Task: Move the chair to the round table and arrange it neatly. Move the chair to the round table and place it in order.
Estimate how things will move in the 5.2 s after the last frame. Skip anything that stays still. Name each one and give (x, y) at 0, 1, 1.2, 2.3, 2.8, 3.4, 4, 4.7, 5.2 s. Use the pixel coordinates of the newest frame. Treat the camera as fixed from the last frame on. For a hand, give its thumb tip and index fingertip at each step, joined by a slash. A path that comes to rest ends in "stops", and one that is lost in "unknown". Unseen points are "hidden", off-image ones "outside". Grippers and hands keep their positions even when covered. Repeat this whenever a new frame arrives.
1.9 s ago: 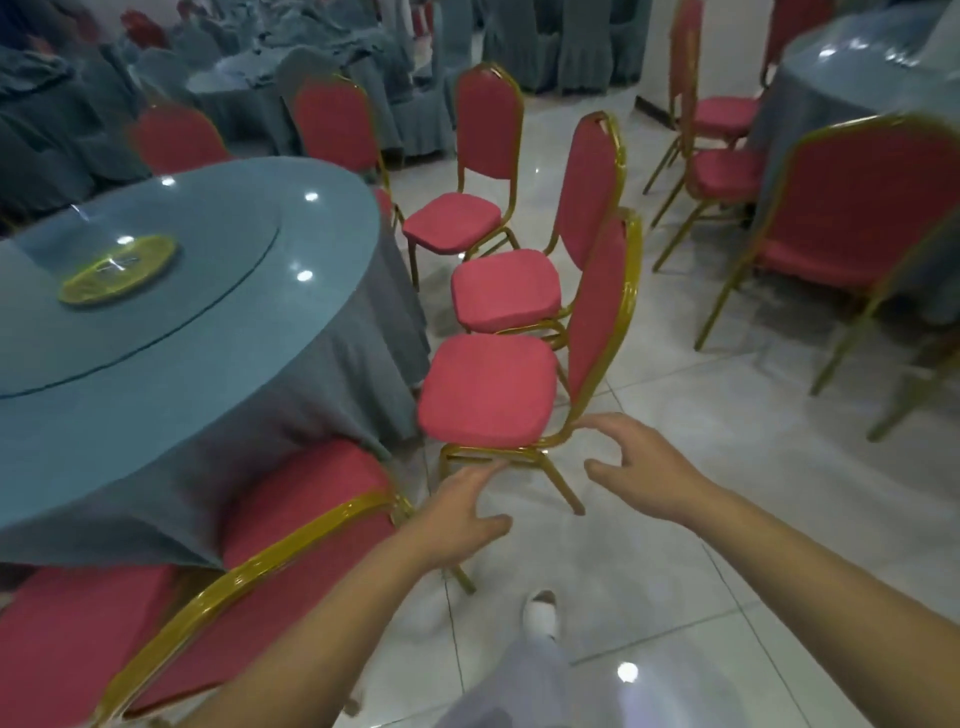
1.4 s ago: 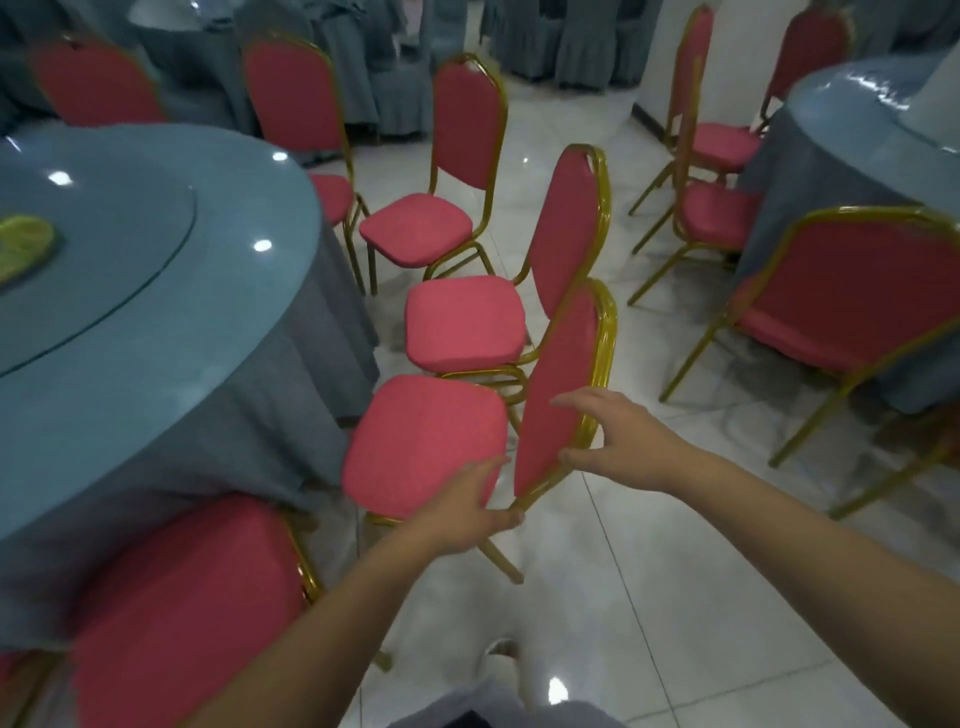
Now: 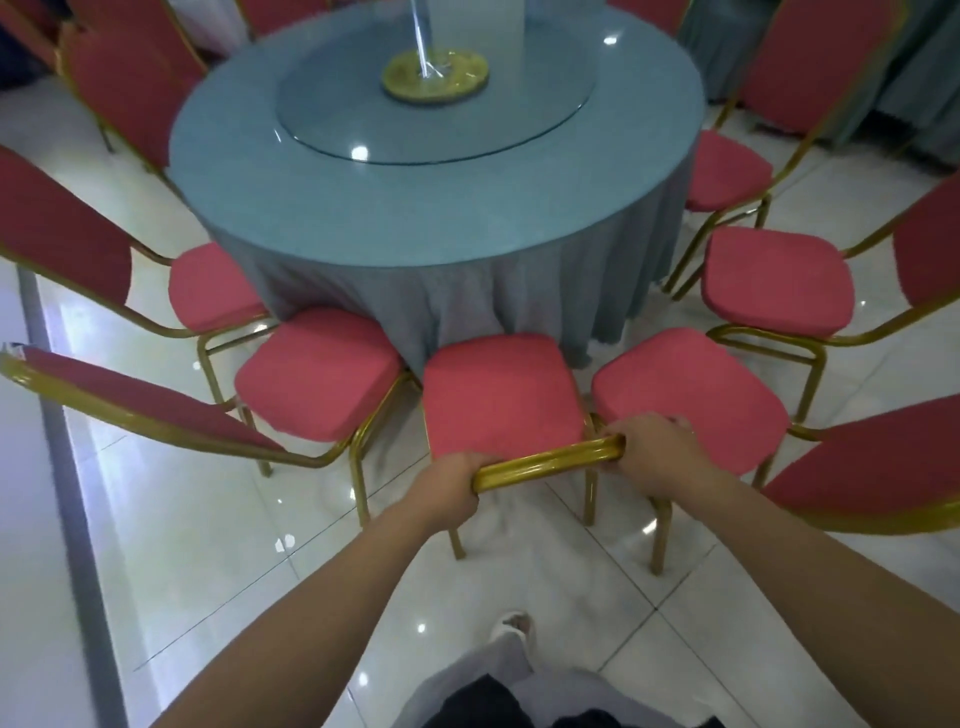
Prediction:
red chair with gold frame: (502, 413) (506, 386) (509, 379) (496, 406) stops
red chair with gold frame: (720, 420) (720, 420) (720, 420) (734, 376) (730, 312) (701, 320) (695, 304) (694, 312) (703, 312)
left hand: (467, 489)/(509, 461) (506, 452)/(510, 406) (623, 438)/(628, 374) outside (912, 301)/(925, 280) (880, 320)/(873, 309) outside/(933, 236) (908, 292)/(892, 276) outside/(923, 259)
right hand: (593, 455)/(596, 454) (602, 430)/(609, 367) (704, 446)/(706, 388) outside outside outside outside/(934, 217) outside/(948, 224) outside/(933, 212)

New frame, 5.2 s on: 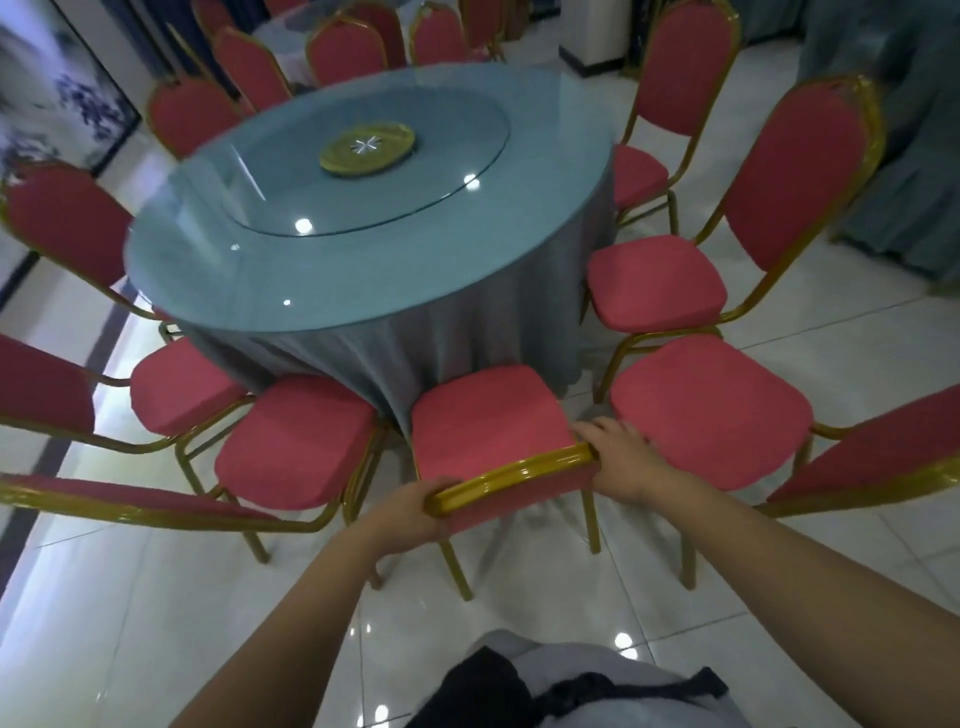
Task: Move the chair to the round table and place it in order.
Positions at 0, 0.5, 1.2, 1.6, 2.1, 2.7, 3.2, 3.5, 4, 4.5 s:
red chair with gold frame: (735, 420) (735, 420) (713, 423) (712, 438) (701, 413) (698, 339) (680, 296) (678, 326) (653, 329) (659, 322)
left hand: (458, 531)/(466, 486) (814, 535)/(809, 440) outside outside outside (899, 319)/(902, 308) (801, 256)/(817, 249) (845, 283)/(847, 279) (836, 268)/(826, 268) (868, 258)/(841, 252)
right hand: (585, 477)/(567, 433) (903, 537)/(901, 467) outside outside outside outside (915, 193)/(899, 203) (920, 208)/(896, 218) (870, 195)/(866, 208) (884, 198)/(848, 198)

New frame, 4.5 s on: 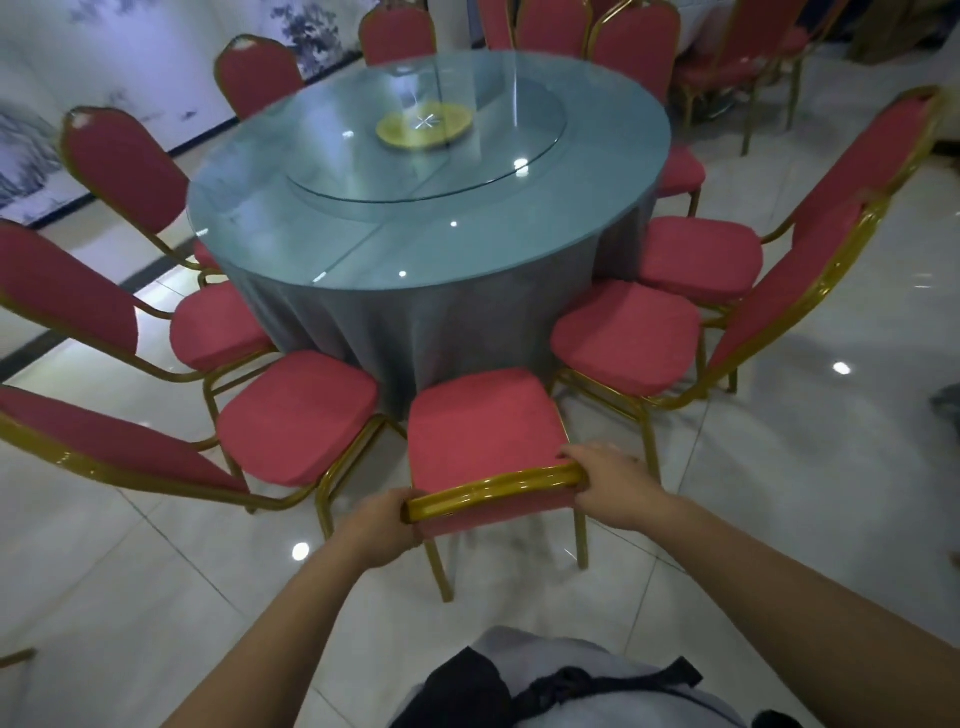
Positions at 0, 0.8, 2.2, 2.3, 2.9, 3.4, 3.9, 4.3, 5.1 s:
red chair with gold frame: (653, 330) (653, 330) (659, 329) (667, 324) (674, 352) (657, 373) (661, 359) (651, 369) (651, 369)
red chair with gold frame: (727, 248) (727, 248) (727, 248) (727, 248) (727, 248) (727, 248) (727, 248) (727, 248) (748, 260)
left hand: (428, 528)/(437, 500) (789, 394)/(766, 337) (831, 296)/(836, 288) (828, 296)/(845, 288) (842, 321)/(846, 316) (867, 347)/(852, 333) outside/(955, 185) outside outside
right hand: (573, 496)/(554, 462) (895, 347)/(888, 307) (908, 230)/(905, 234) (913, 234)/(904, 240) (929, 250)/(908, 261) (931, 259)/(921, 271) outside outside outside

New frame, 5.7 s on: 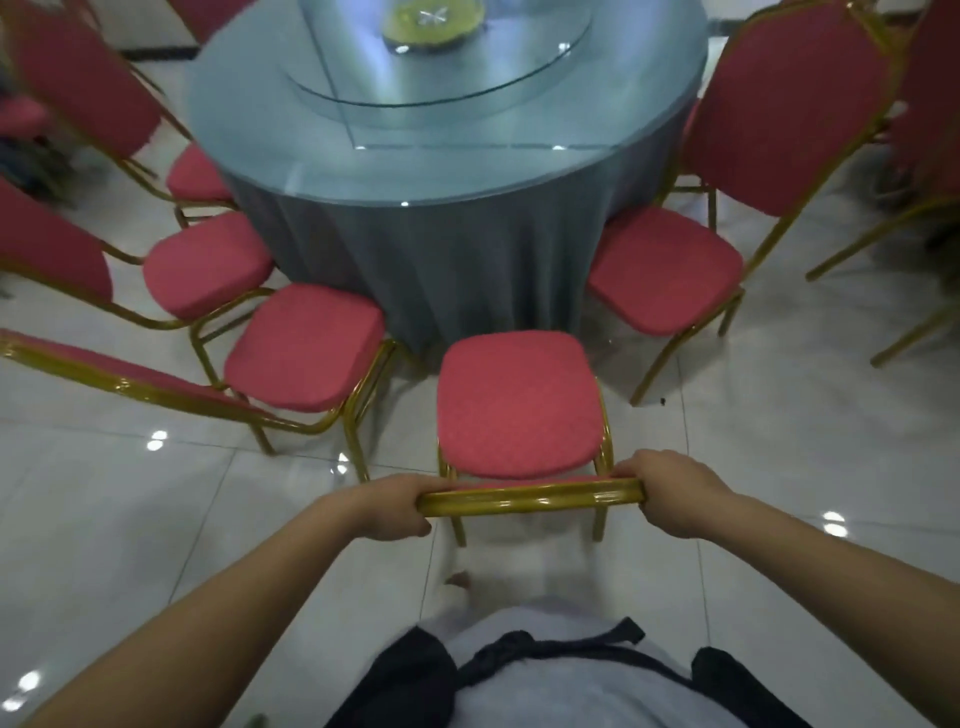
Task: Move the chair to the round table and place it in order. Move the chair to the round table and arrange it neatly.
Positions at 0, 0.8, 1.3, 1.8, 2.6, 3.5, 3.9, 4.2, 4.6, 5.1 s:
red chair with gold frame: (521, 428) (493, 355) (496, 375) stops
red chair with gold frame: (693, 243) (693, 243) (693, 243) (693, 243) (700, 211) (724, 259) (737, 282) (705, 256) (683, 243) (686, 241)
left hand: (428, 526)/(468, 481) (494, 415)/(498, 381) (777, 371)/(775, 329) (812, 281)/(794, 254) (941, 28)/(845, 49) outside outside (942, 191)/(941, 168) (902, 163)/(899, 135) (919, 167)/(866, 146)
right hand: (650, 491)/(614, 496) (610, 386)/(612, 375) (894, 400)/(887, 376) (957, 277)/(950, 252) outside outside outside outside/(958, 142) (917, 114)/(920, 107) outside/(924, 76)

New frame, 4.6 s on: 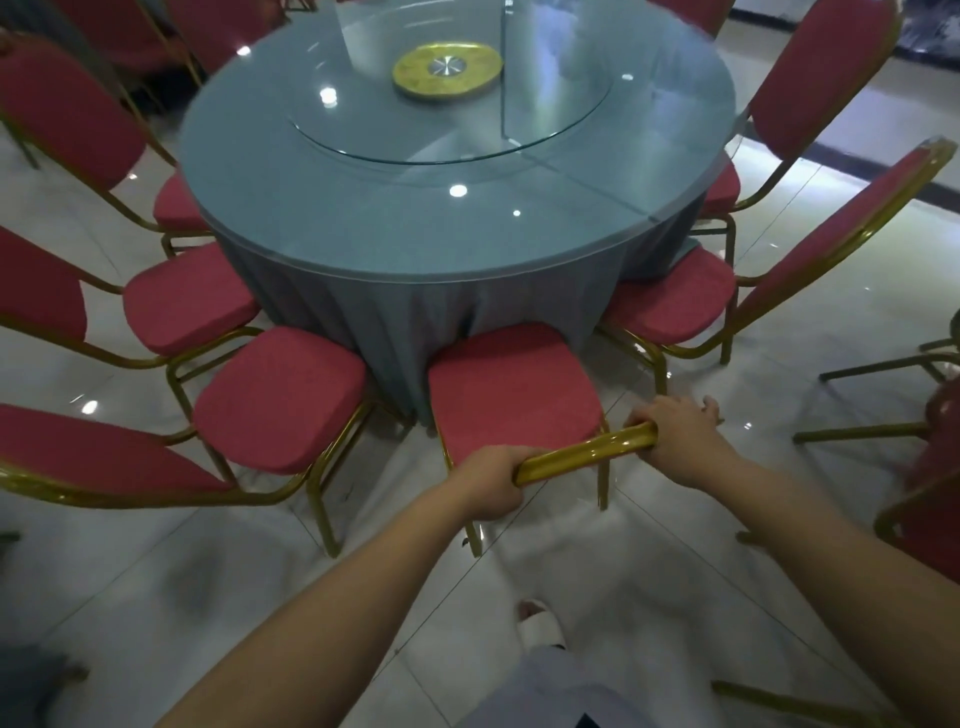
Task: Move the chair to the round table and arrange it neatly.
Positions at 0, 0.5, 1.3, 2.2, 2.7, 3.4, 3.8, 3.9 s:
red chair with gold frame: (255, 413) (255, 413) (255, 413) (193, 399) (94, 380) outside hidden hidden
left hand: (510, 489)/(556, 455) (497, 508)/(502, 441) outside outside outside outside outside outside
right hand: (626, 446)/(626, 440) (533, 445)/(522, 407) (57, 600)/(79, 539) (24, 473)/outside outside outside outside outside

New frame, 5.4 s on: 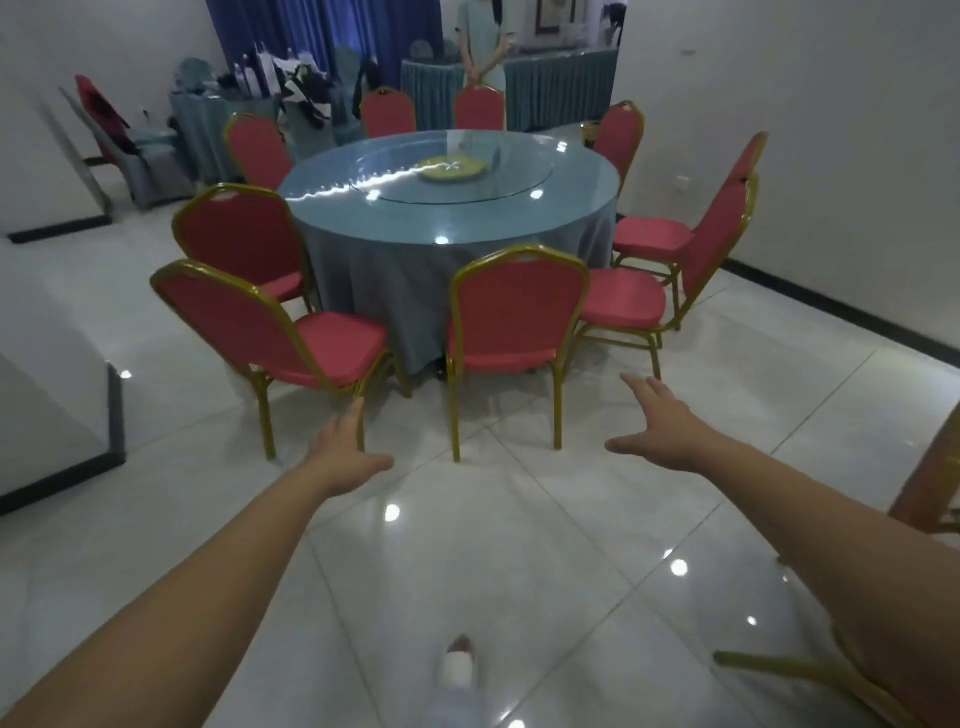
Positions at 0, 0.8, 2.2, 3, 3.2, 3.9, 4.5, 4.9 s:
red chair with gold frame: (513, 323) (511, 314) (497, 348) (505, 352) stops
red chair with gold frame: (300, 342) (300, 342) (300, 342) (300, 342) (300, 342) (301, 338) (311, 351) (330, 332)
left hand: (394, 459)/(358, 396) (485, 290)/(459, 254) (459, 296)/(462, 299) (372, 314)/(350, 293) (304, 315)/(279, 293) (178, 288)/(157, 260) (175, 290)/(183, 285) (196, 272)/(203, 272)
right hand: (605, 446)/(625, 373) (568, 277)/(578, 233) (549, 284)/(548, 287) (423, 267)/(421, 265) (358, 287)/(357, 275) (225, 291)/(237, 270) (219, 287)/(225, 292) (247, 279)/(235, 271)

